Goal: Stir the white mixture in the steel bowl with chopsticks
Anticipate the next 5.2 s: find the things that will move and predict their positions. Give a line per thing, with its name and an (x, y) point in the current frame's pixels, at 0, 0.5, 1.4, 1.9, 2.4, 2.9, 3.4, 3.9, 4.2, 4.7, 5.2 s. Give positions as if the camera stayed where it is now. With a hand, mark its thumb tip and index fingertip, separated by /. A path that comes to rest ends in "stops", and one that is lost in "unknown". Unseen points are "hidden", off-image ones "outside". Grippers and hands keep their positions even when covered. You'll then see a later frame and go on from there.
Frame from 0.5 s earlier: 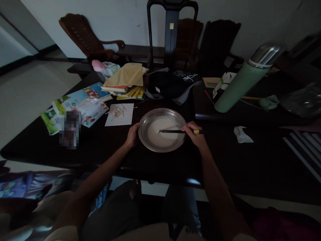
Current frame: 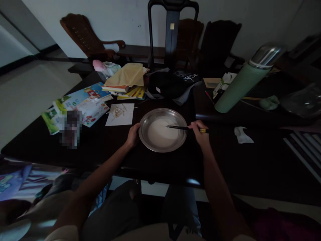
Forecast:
pair of black chopsticks with gold bands: (188, 129) (189, 133) (186, 129) (189, 133) (182, 132) (188, 129) (188, 133) (183, 130) (183, 132) (188, 129) (188, 133)

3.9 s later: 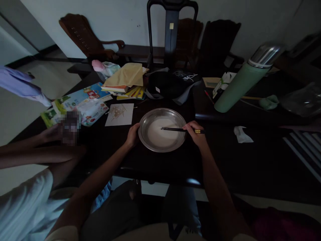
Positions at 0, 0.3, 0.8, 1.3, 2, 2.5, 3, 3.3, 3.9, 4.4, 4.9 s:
pair of black chopsticks with gold bands: (183, 130) (183, 132) (188, 129) (188, 133) (188, 133) (184, 129) (189, 130) (188, 129) (183, 131) (188, 129) (188, 133)

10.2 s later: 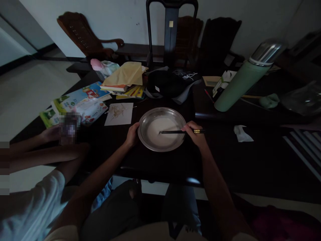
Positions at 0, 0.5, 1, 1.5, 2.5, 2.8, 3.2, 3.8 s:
pair of black chopsticks with gold bands: (182, 132) (187, 128) (190, 132) (182, 132) (190, 132) (189, 130) (190, 132) (182, 129)
right hand: (187, 125)/(186, 132) (191, 123)/(189, 130) (192, 122)/(190, 131) (187, 125)/(186, 132) (192, 122)/(190, 131) (191, 122)/(189, 131) (194, 121)/(191, 131) (186, 125)/(185, 131)

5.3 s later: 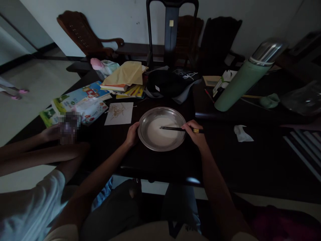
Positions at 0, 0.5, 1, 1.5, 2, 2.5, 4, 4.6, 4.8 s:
pair of black chopsticks with gold bands: (182, 129) (189, 128) (188, 132) (181, 130) (188, 128) (186, 132) (188, 133) (185, 128) (186, 133)

